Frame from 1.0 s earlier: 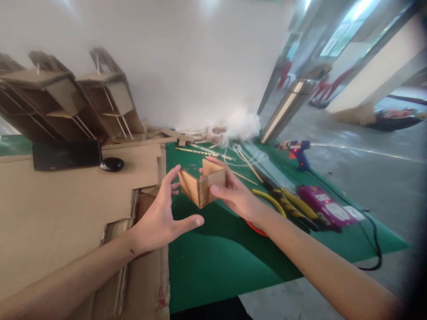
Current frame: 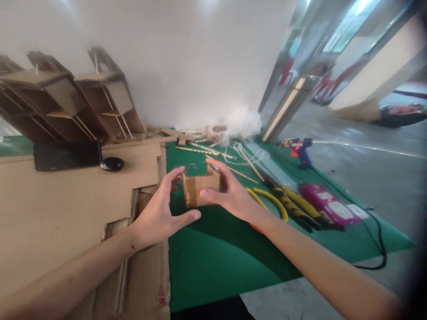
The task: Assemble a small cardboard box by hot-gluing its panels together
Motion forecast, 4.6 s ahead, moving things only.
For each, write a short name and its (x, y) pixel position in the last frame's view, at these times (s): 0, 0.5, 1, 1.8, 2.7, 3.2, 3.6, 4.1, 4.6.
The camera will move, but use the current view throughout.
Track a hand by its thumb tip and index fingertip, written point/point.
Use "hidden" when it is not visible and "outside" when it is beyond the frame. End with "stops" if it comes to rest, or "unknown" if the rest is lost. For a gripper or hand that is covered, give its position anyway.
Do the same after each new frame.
left hand: (198, 211)/(184, 168) (186, 208)/(189, 169) (191, 209)/(189, 170) (192, 204)/(184, 169) (189, 203)/(192, 168) (190, 204)/(189, 167) (182, 199)/(179, 162) (183, 194)/(182, 168) (182, 194)/(182, 168)
right hand: (199, 192)/(204, 162) (199, 190)/(204, 166) (200, 185)/(204, 168) (204, 188)/(203, 168) (203, 208)/(205, 166) stops

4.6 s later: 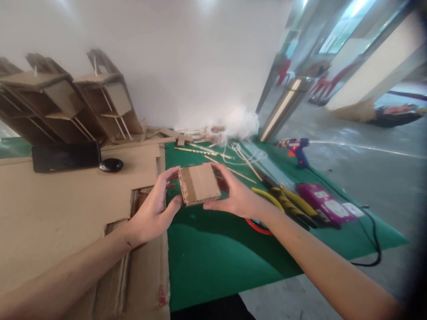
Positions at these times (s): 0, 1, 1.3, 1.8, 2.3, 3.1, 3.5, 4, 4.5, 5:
small open cardboard box: (199, 184) (194, 192) (197, 192) (198, 193) (194, 190) stops
left hand: (182, 194)/(181, 169) (190, 198)/(183, 170) (192, 203)/(184, 172) (190, 204)/(185, 173) (190, 201)/(185, 173) (190, 205)/(181, 171) stops
right hand: (202, 209)/(202, 166) (198, 214)/(199, 166) (202, 199)/(204, 161) (201, 198)/(201, 168) (198, 205)/(200, 167) stops

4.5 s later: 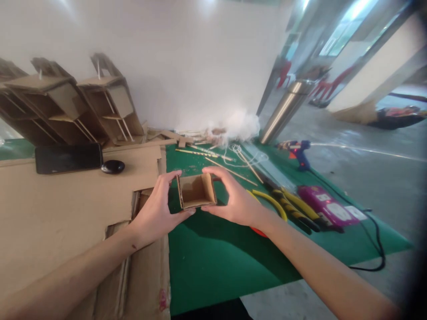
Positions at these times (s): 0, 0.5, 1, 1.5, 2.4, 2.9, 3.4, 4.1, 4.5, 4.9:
left hand: (192, 207)/(181, 172) (192, 207)/(181, 172) (193, 211)/(179, 165) (191, 205)/(188, 172) (193, 209)/(189, 172) (193, 209)/(190, 175) (194, 209)/(191, 175) (192, 207)/(194, 180) (193, 209)/(194, 182) (193, 212)/(189, 170)
right hand: (201, 207)/(200, 170) (202, 206)/(201, 170) (202, 207)/(204, 165) (202, 206)/(205, 164) (202, 208)/(204, 164) (202, 208)/(203, 165) (202, 209)/(203, 165) (202, 210)/(203, 162) (212, 186)/(202, 168) (210, 186)/(204, 169)

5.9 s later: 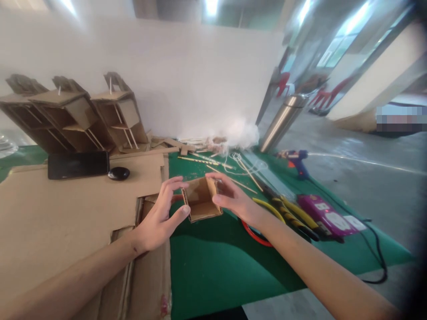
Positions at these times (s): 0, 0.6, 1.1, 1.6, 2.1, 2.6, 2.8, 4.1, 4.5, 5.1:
black smartphone: (78, 164) (78, 164) (78, 164) (78, 164) (78, 164) (78, 164) (78, 165) hidden (59, 170) (59, 170)
left hand: (187, 204)/(190, 188) (192, 208)/(192, 186) (191, 209)/(188, 193) (189, 207)/(185, 180) (190, 205)/(182, 178) (124, 149)/(126, 146) (101, 148)/(99, 145) unknown
right hand: (212, 198)/(207, 179) (211, 201)/(206, 179) (212, 200)/(206, 179) (213, 202)/(205, 174) (214, 205)/(206, 173) (216, 204)/(206, 173) (215, 205)/(205, 174) (213, 205)/(204, 175) (212, 203)/(204, 176) (207, 207)/(201, 181)

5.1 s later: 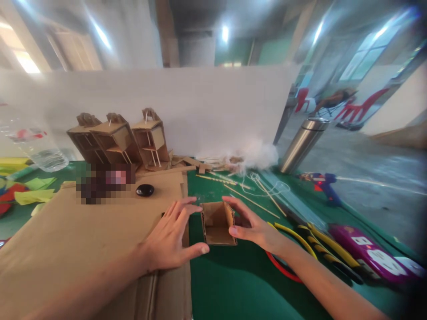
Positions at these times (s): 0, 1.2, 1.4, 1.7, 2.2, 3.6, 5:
left hand: (207, 246)/(200, 212) (211, 252)/(206, 207) (211, 250)/(206, 207) (209, 248)/(205, 205) (209, 248)/(204, 206) (212, 256)/(207, 210) (206, 243)/(196, 199)
right hand: (230, 228)/(222, 200) (231, 229)/(221, 200) (232, 229)/(222, 198) (258, 190)/(239, 205) (266, 184)/(242, 210) (232, 231)/(217, 203) (233, 244)/(218, 203)

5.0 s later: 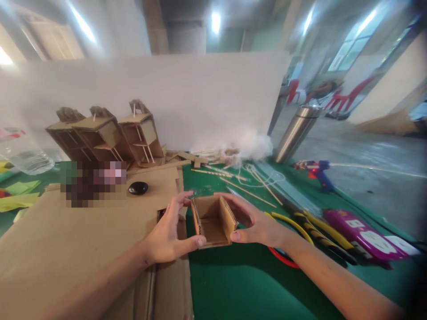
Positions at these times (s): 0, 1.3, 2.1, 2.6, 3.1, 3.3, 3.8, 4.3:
small open cardboard box: (214, 221) (217, 219) (235, 181) (212, 221) (216, 213) (222, 193) (215, 220) (209, 230)
square cardboard panel: hidden hidden (180, 213) (180, 213) (180, 213) (186, 221) (200, 221) (205, 226)
left hand: (203, 238)/(192, 194) (207, 245)/(203, 198) (168, 201)/(171, 187) (180, 223)/(192, 204) (182, 224)/(194, 210) (191, 234)/(196, 215) (206, 241)/(201, 208) (213, 248)/(207, 209)
right hand: (231, 238)/(214, 196) (231, 215)/(217, 193) (240, 192)/(239, 177) (223, 244)/(215, 203) (225, 236)/(220, 199) (226, 214)/(228, 184) (217, 244)/(212, 205) (212, 259)/(208, 213)

